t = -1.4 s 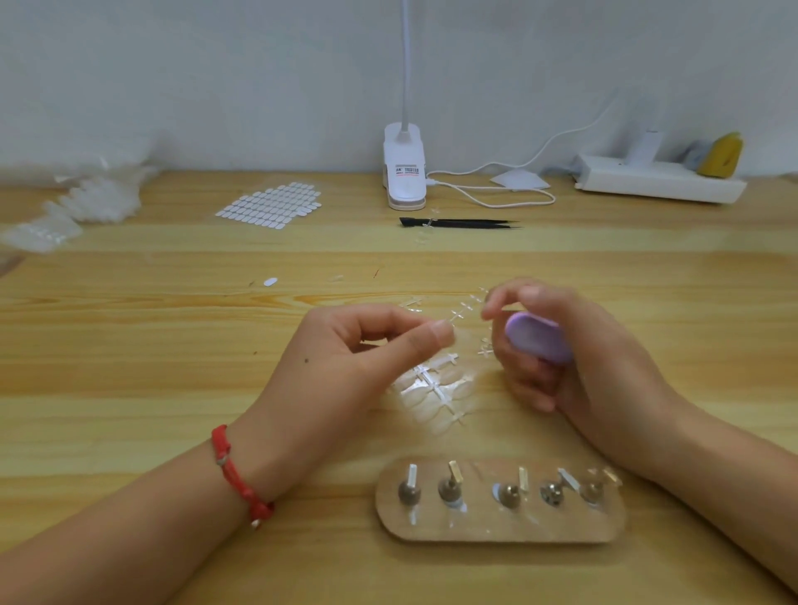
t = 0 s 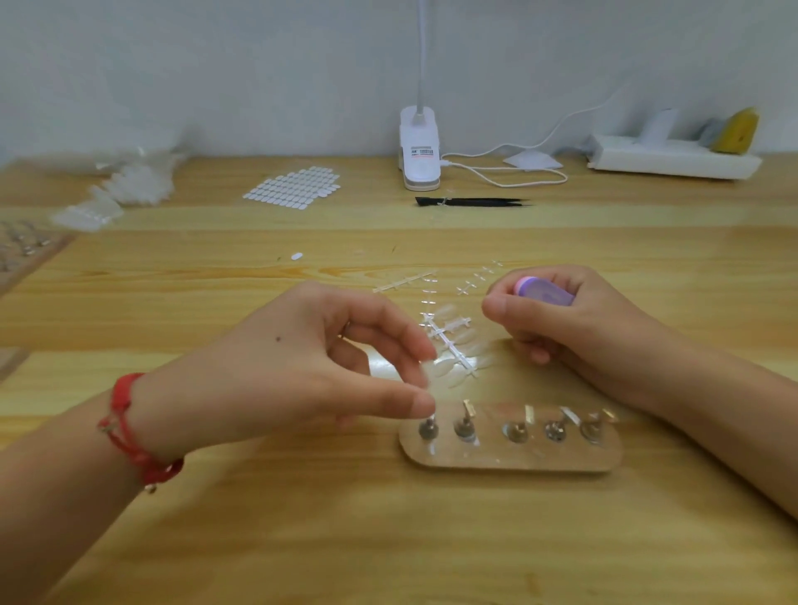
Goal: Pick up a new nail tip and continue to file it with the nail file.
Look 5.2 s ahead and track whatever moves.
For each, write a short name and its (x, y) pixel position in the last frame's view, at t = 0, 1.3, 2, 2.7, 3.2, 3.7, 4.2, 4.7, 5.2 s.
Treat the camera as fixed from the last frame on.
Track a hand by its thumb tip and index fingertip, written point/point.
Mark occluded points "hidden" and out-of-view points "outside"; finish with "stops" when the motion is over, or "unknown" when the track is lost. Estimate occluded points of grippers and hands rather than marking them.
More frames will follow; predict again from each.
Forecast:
purple and pink nail buffer: (544, 293) (542, 293) (543, 292) (545, 289) (550, 285) (572, 258) (573, 263) (574, 263) (566, 271)
clear nail tip: (428, 378) (429, 408) stops
clear plastic strip of nail tips: (450, 346) (450, 346) (450, 346) (450, 346) (456, 339) (466, 312) (494, 278) (508, 289) (497, 306)
left hand: (448, 429)/(439, 365) (455, 452)/(440, 398) (454, 461)/(440, 406) (447, 470)/(435, 408) (445, 338)/(426, 331) (443, 311)/(429, 314) (472, 276)/(463, 273) (478, 283)/(477, 293) (478, 296)/(478, 304)
right hand: (484, 310)/(489, 326) (483, 309)/(485, 322) (485, 309)/(486, 324) (485, 307)/(491, 323) (481, 298)/(496, 312) (501, 263)/(543, 287) (495, 281)/(544, 276) (488, 285)/(550, 275) (494, 302)/(560, 295)

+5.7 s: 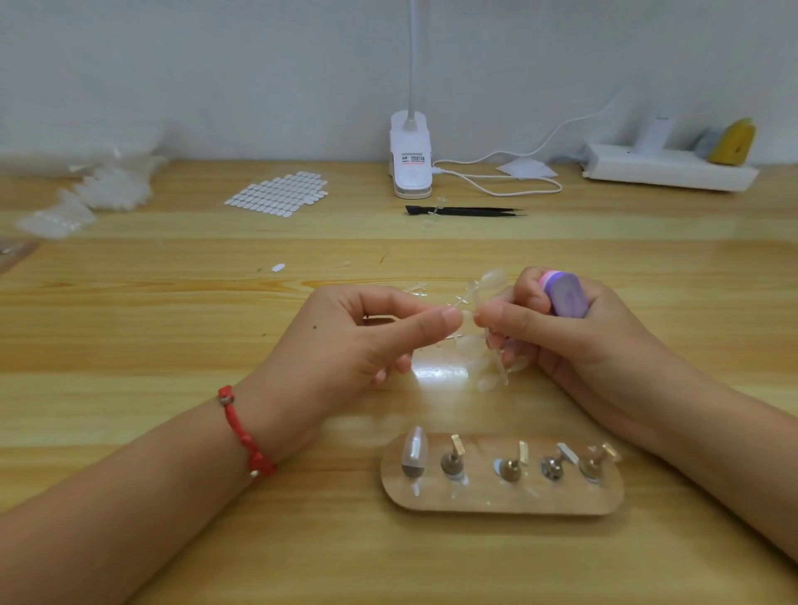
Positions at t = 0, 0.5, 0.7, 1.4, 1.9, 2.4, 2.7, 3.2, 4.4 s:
purple and pink nail buffer: (564, 294) (564, 292) (548, 282) (462, 320) (464, 316) (467, 315) (472, 310) (474, 309) (468, 319)
clear plastic strip of nail tips: (490, 331) (492, 326) (436, 334) stops
clear nail tip: (465, 316) (461, 306) (445, 286) (442, 297) (447, 305) (453, 315) (458, 323) (459, 321) (454, 309)
left hand: (470, 321)/(457, 334) (480, 321)/(456, 324) (453, 294)/(446, 308) (434, 296)/(437, 310) (440, 301)/(437, 320) (446, 310)/(445, 332) (452, 315)/(447, 334) (456, 314)/(456, 336) (452, 305)/(454, 321)
right hand: (491, 325)/(556, 318) (491, 317)/(551, 318) (482, 275)/(512, 310) (483, 327)/(447, 293) (487, 318)/(450, 286) (487, 312)/(454, 290) (489, 307)/(455, 287) (493, 305)/(459, 283) (485, 315)/(451, 287)

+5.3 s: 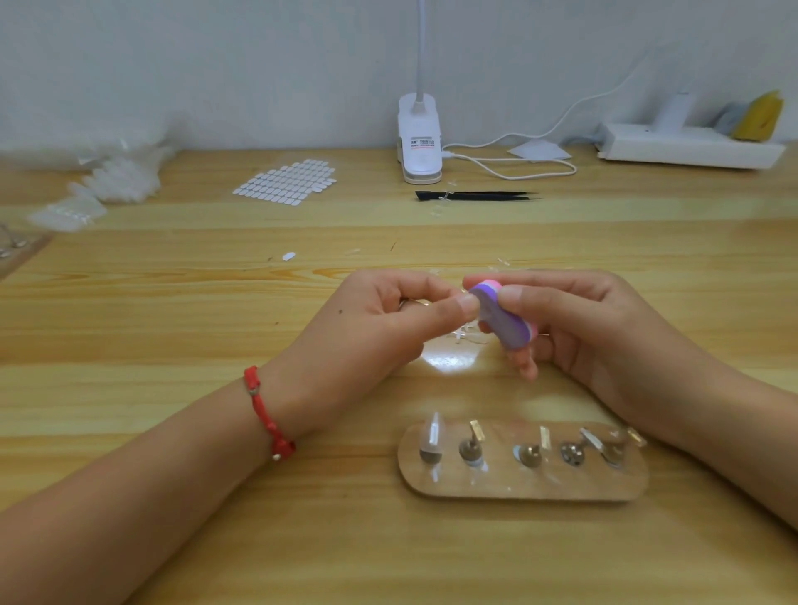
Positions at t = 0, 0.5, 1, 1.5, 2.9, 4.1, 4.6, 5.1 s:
purple and pink nail buffer: (503, 314) (507, 314) (499, 305) (500, 304) (498, 301) (497, 280) (492, 289) (486, 296)
clear nail tip: (481, 303) (482, 299) (490, 314) (497, 322) (498, 321) (486, 301) (478, 292) (474, 289)
left hand: (480, 303)/(483, 322) (484, 302)/(485, 322) (493, 309)/(490, 326) (498, 311)/(492, 332) (504, 312)/(500, 335) (490, 294)/(493, 314) (480, 286)/(481, 309) (473, 284)/(477, 305)
right hand: (497, 305)/(461, 291) (498, 302)/(465, 291) (501, 299)/(463, 289) (499, 295)/(462, 285) (496, 291)/(467, 280) (522, 276)/(491, 252) (519, 280)/(488, 256) (511, 291)/(488, 269)

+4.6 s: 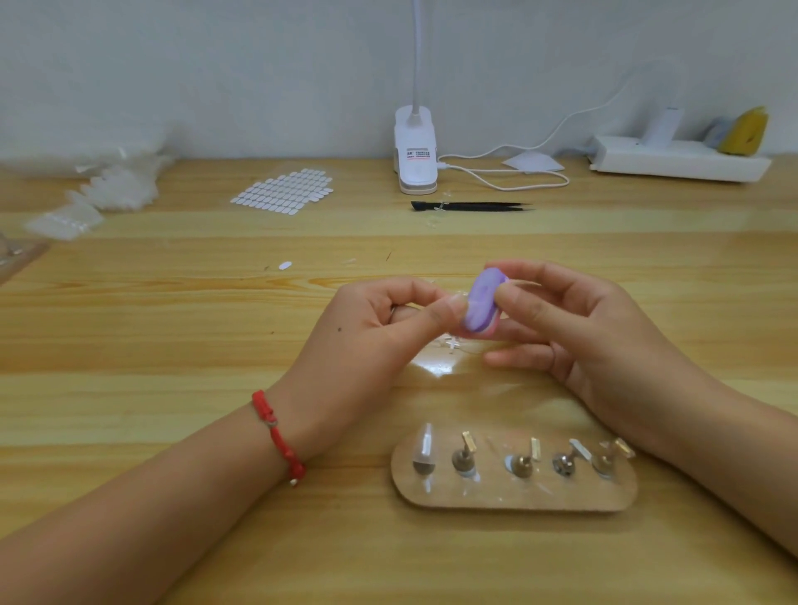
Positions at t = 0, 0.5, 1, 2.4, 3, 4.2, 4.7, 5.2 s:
purple and pink nail buffer: (484, 301) (478, 307) (485, 297) (476, 303) (479, 303) (465, 320) (470, 316) (481, 332)
clear nail tip: (470, 304) (466, 301) (465, 303) (460, 299) stops
left hand: (472, 298)/(474, 320) (465, 297)/(469, 316) (465, 298)/(475, 318) (458, 293)/(464, 317) (456, 292)/(457, 316) (457, 289)/(463, 302) (458, 288)/(461, 303) (460, 293)/(462, 313)
right hand: (510, 292)/(481, 269) (502, 304)/(480, 281) (513, 295)/(494, 269) (508, 301)/(482, 274) (507, 305)/(489, 280) (496, 306)/(482, 283) (508, 303)/(489, 276) (476, 328)/(466, 297)

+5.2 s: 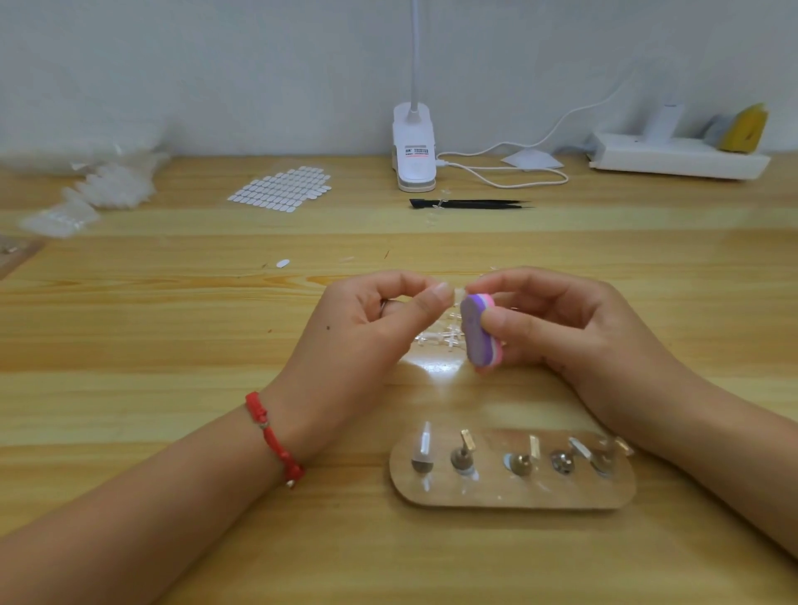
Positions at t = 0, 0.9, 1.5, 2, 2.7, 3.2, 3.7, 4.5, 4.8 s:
purple and pink nail buffer: (480, 329) (488, 324) (484, 327) (484, 311) (483, 309) (490, 294) (501, 278) (481, 304) (483, 306)
clear nail tip: (456, 292) (471, 312) (469, 308) (470, 309) (466, 304) (463, 300) (469, 313) (462, 303) (462, 307)
left hand: (459, 290)/(461, 310) (477, 305)/(473, 329) (469, 299)/(466, 322) (471, 303)/(467, 326) (462, 301)/(462, 325) (460, 296)/(460, 318) (466, 302)/(463, 326) (462, 297)/(465, 318) (462, 302)/(463, 325)
right hand: (475, 326)/(465, 294) (490, 305)/(459, 287) (491, 314)/(471, 296) (502, 311)/(485, 285) (510, 307)/(500, 286) (517, 300)/(516, 278) (526, 284)/(524, 262) (511, 307)/(506, 280) (512, 303)/(504, 279)

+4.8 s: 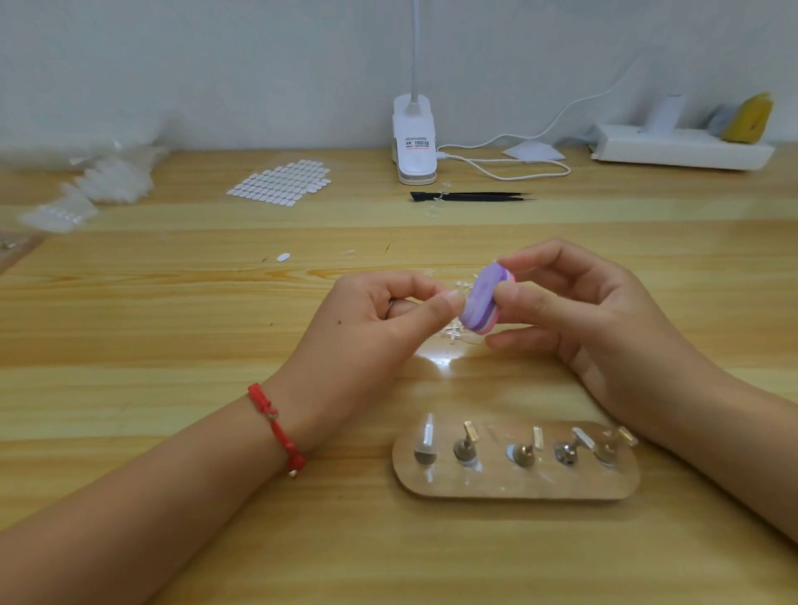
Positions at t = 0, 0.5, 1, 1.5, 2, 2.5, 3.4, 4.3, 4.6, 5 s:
purple and pink nail buffer: (486, 297) (500, 295) (483, 319) (477, 317) (485, 302) (546, 298) (558, 347) (555, 326) stops
clear nail tip: (465, 298) (476, 316) (466, 301) (463, 295) (466, 298) (459, 283) (496, 314) (472, 433) stops
left hand: (465, 293)/(466, 316) (474, 304)/(470, 329) (472, 302)/(470, 322) (465, 293)/(463, 313) (472, 296)/(470, 316) (456, 278)/(467, 287) (508, 324)/(503, 291) (500, 457)/(485, 425) (500, 458)/(481, 426) (497, 457)/(477, 427)
right hand: (515, 293)/(507, 270) (498, 293)/(491, 270) (493, 310)/(483, 288) (493, 310)/(486, 287) (508, 299)/(495, 276) (534, 294)/(500, 279) (501, 312)/(501, 340) (486, 311)/(496, 321) (503, 309)/(498, 324) (490, 309)/(506, 327)

